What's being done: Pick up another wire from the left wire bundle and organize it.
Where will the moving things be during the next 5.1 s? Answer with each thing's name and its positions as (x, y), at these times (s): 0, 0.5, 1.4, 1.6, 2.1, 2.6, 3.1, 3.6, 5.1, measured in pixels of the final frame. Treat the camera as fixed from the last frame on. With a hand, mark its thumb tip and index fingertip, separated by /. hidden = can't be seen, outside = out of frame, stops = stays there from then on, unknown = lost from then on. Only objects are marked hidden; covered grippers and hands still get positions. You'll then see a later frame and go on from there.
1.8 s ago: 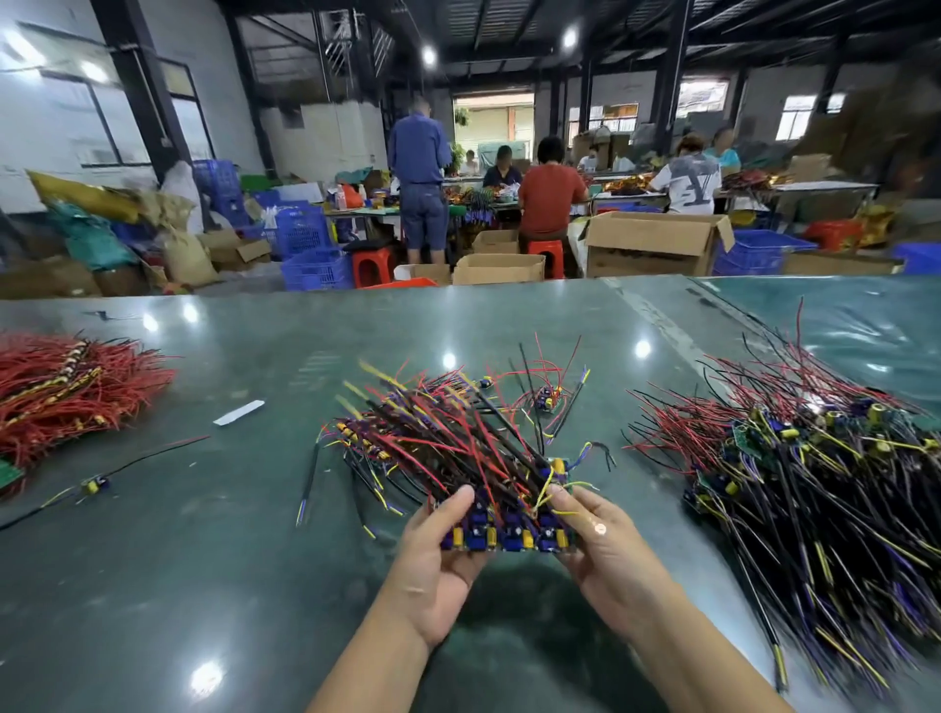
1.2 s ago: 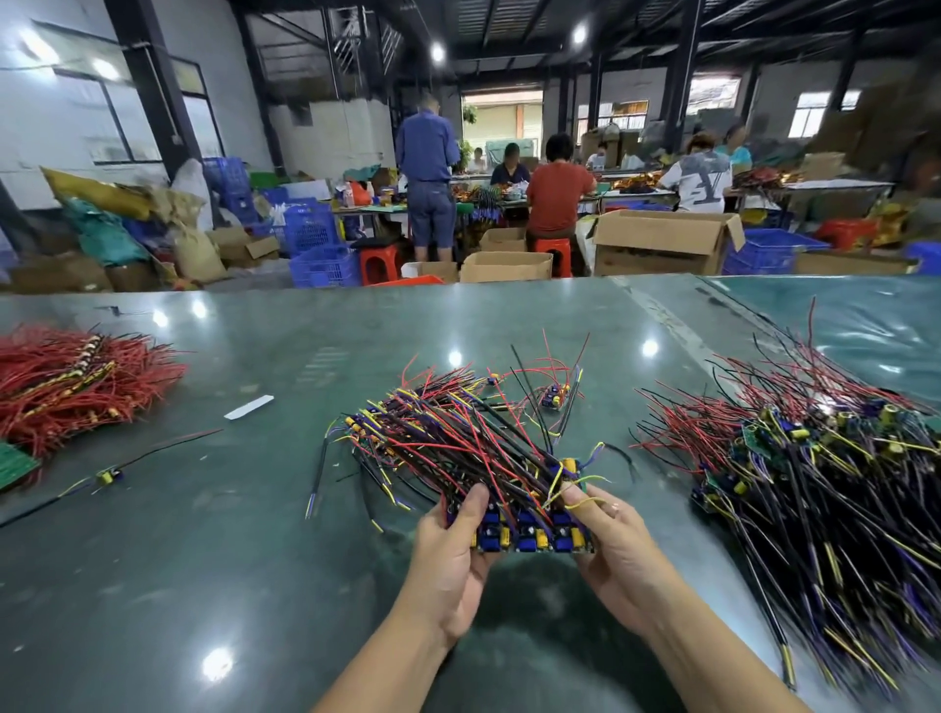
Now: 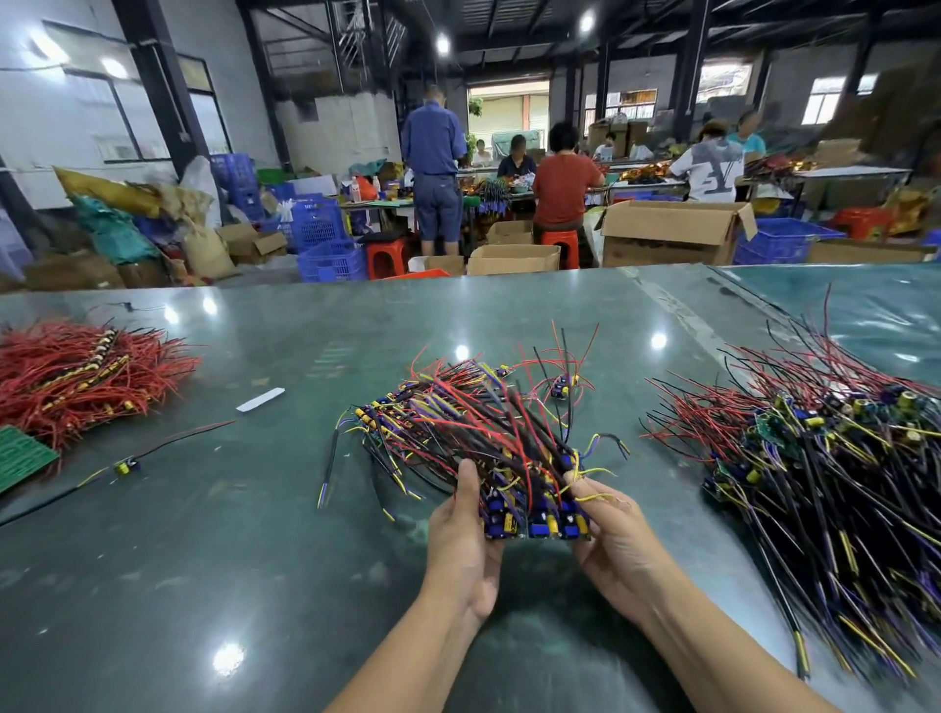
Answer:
strip of wired circuit boards: (497, 512) (400, 373) (438, 407) stops
cluster of wired circuit boards: (540, 516) (566, 490) (579, 505) (575, 486) (541, 481) (538, 484) (397, 439) (377, 446) (377, 446)
left hand: (476, 463)/(506, 467) (376, 363)/(422, 395) (537, 486)/(557, 478) (540, 489)/(534, 467) (535, 488)/(548, 502) (540, 499)/(558, 494) (414, 446)/(411, 500) (460, 474)/(464, 493) (505, 480)/(513, 485)
right hand: (560, 483)/(540, 483) (588, 463)/(569, 458) (586, 451)/(560, 465) (584, 464)/(570, 470) (579, 487)/(556, 492) (581, 488)/(555, 492) (621, 456)/(615, 455) (617, 464)/(607, 451) (575, 473)/(571, 475)

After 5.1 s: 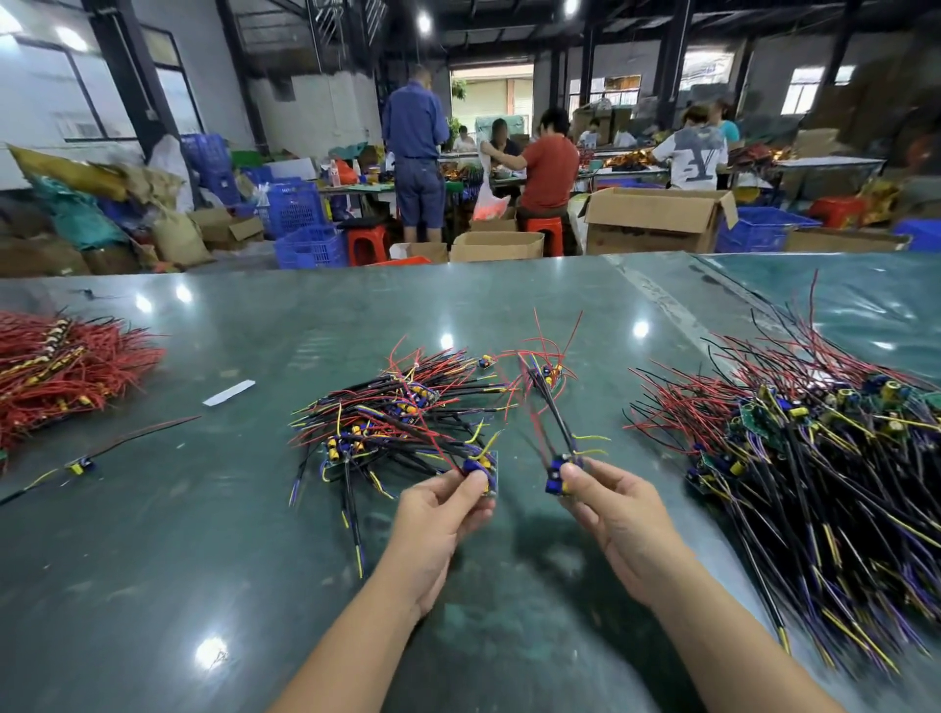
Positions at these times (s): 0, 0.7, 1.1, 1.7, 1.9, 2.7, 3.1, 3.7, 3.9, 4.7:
small circuit board with wires: (476, 469) (509, 500) (474, 471) (505, 504) (504, 502) (515, 493) (524, 486) (517, 491) (505, 495) (497, 507)
small circuit board with wires: (559, 475) (547, 484) (540, 489) (542, 492) hidden hidden hidden (541, 487) stops
left hand: (484, 477)/(493, 482) (513, 506)/(522, 485) (474, 477)/(476, 464) (508, 504)/(521, 493) (507, 506)/(523, 490) (486, 479)/(513, 483) (483, 473)/(494, 468) (499, 480)/(506, 481) (479, 480)/(483, 485) (404, 440)/(438, 478)
right hand: (557, 469)/(554, 470) (524, 506)/(519, 493) (539, 488)/(534, 489) (517, 497)/(544, 488) (508, 513)/(511, 491) (517, 503)/(567, 512) (524, 492)/(584, 512) (525, 497)/(569, 512) (516, 501)/(547, 508) (501, 519)/(548, 523)

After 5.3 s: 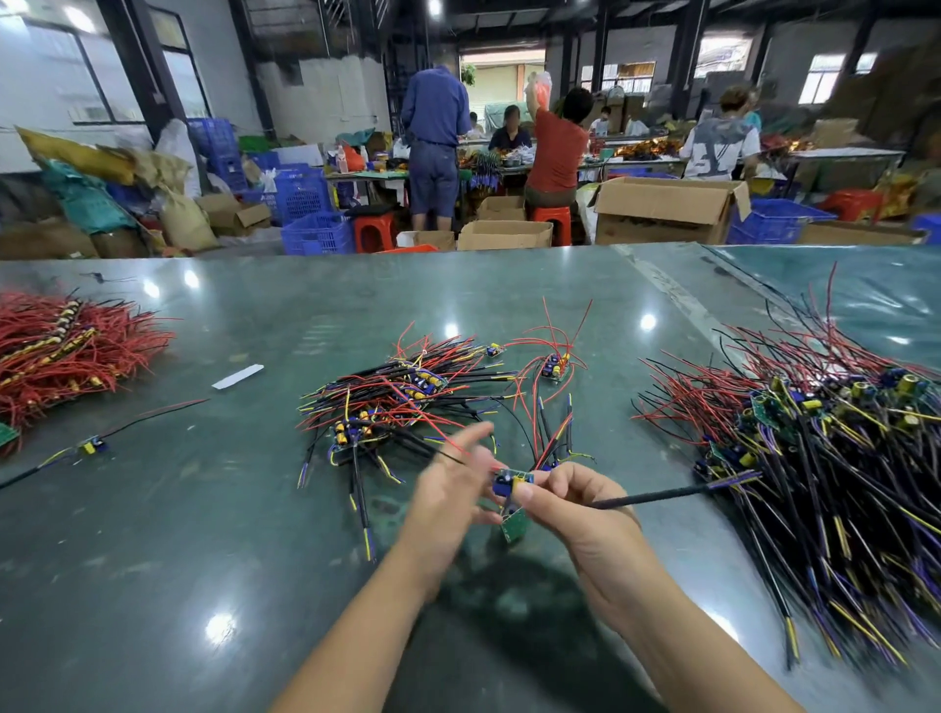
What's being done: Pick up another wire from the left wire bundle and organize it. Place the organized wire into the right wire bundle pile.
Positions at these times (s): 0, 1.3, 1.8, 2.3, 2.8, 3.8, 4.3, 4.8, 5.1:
small circuit board with wires: (512, 484) (496, 465) (464, 460) (475, 462) (587, 354) hidden hidden hidden hidden
small circuit board with wires: (513, 525) (513, 525) (513, 525) (513, 525) (513, 525) (532, 475) (546, 483) (557, 464) (555, 461)
left hand: (489, 441)/(500, 437) (508, 478)/(502, 455) (475, 459)/(474, 451) (485, 466)/(481, 452) (477, 449)/(479, 410) (525, 494)/(532, 462) (537, 497)/(549, 484) (499, 464)/(503, 453) (501, 468)/(501, 455)
right hand: (514, 496)/(557, 502) (551, 470)/(549, 468) (634, 435)/(602, 440) (531, 489)/(530, 446) (653, 391)/(642, 376) (532, 467)/(519, 477) (529, 503)/(518, 500) (577, 465)/(563, 457) (576, 464)/(564, 462)

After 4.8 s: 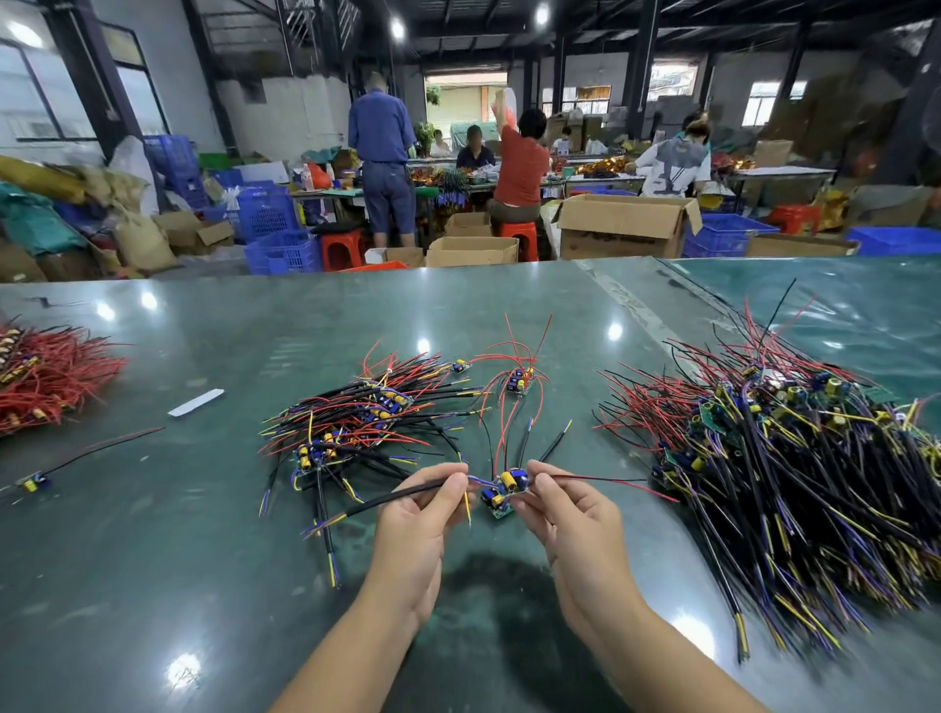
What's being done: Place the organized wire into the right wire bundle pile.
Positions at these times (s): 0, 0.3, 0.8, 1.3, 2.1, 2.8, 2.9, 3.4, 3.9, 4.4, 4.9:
small circuit board with wires: (513, 479) (512, 476) (526, 490) (528, 501) (531, 501) (511, 508) (500, 497) (491, 488) (488, 482) (506, 490) (502, 492)
left hand: (461, 481)/(464, 470) (463, 485)/(462, 472) (481, 497)/(478, 491) (479, 512)/(484, 515) (476, 516)/(483, 512) (481, 517)/(477, 516) (469, 508)/(465, 507) (484, 496)/(492, 485) (475, 486)/(481, 479) (494, 498)/(500, 492) (490, 499)/(497, 495)
right hand: (536, 479)/(522, 472) (536, 477)/(524, 476) (481, 518)/(512, 459) (495, 521)/(499, 505) (500, 523)/(502, 503) (491, 522)/(496, 489) (512, 495)/(509, 481) (522, 496)/(512, 494) (515, 490)/(506, 489) (548, 454)/(530, 485) (637, 441)/(607, 461)

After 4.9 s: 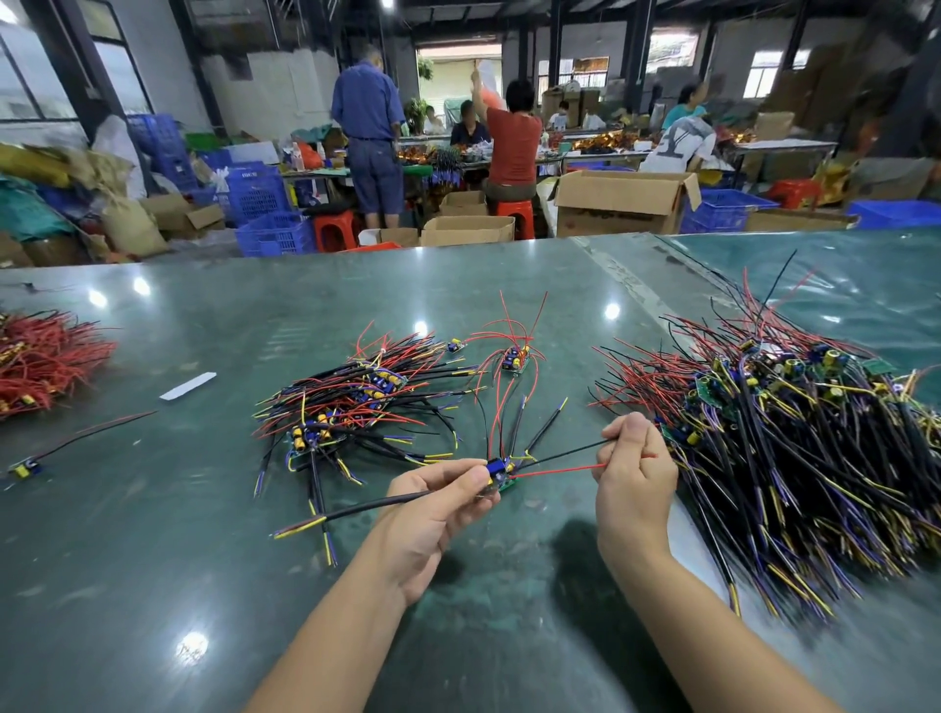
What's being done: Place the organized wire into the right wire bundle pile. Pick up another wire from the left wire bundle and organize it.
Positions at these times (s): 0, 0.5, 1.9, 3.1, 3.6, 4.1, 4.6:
small circuit board with wires: hidden hidden (479, 469) (489, 485) (485, 485) stops
left hand: (487, 476)/(493, 472) (497, 473)/(501, 449) (454, 478)/(461, 452) (477, 486)/(476, 468) (471, 486)/(473, 467) (475, 487)/(476, 471) (468, 496)/(476, 474)
right hand: (635, 416)/(604, 437) (507, 450)/(499, 440) (502, 462)/(493, 461) (480, 476)/(481, 467) (476, 478)/(476, 469) (476, 482)/(472, 470) (480, 487)/(466, 481)

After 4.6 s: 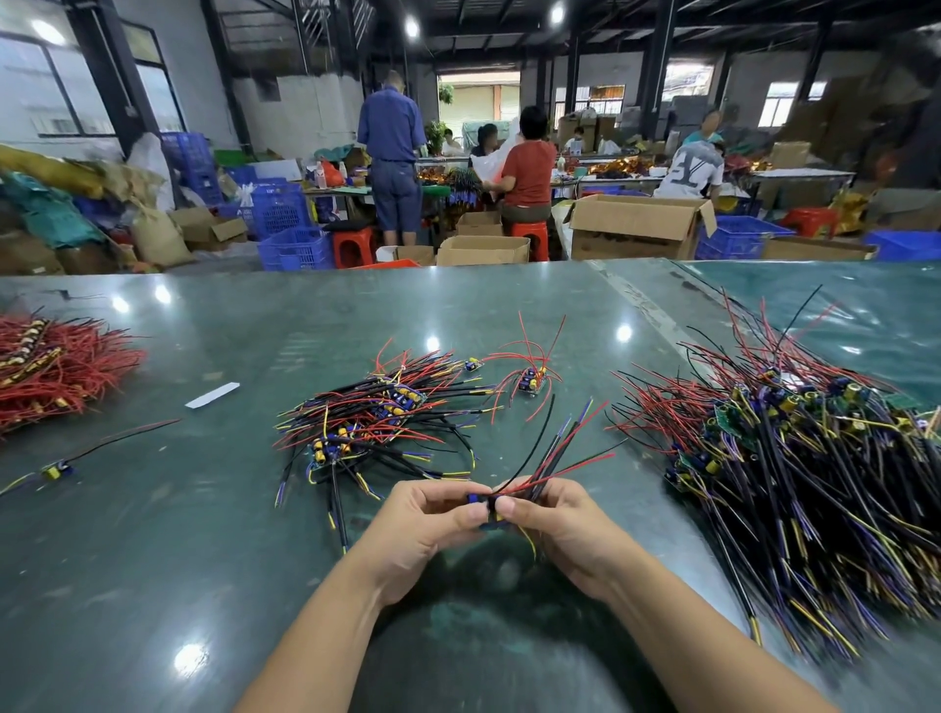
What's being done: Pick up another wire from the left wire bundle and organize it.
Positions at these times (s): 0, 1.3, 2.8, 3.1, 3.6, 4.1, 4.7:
small circuit board with wires: (478, 503) (371, 489) stops
small circuit board with wires: (500, 509) (511, 509) (477, 517) (482, 508) (486, 502) (485, 520) (468, 494)
left hand: (487, 515)/(495, 494) (512, 511)/(518, 477) (387, 448)/(417, 461) (457, 469)/(478, 478) (470, 478)/(484, 466) (484, 481)/(483, 510) (442, 463)/(474, 480)
right hand: (498, 507)/(483, 500) (488, 513)/(477, 503) (472, 511)/(466, 510) (477, 503)/(473, 494) (482, 502)/(479, 489) (478, 514)/(471, 502) (506, 486)/(503, 490)

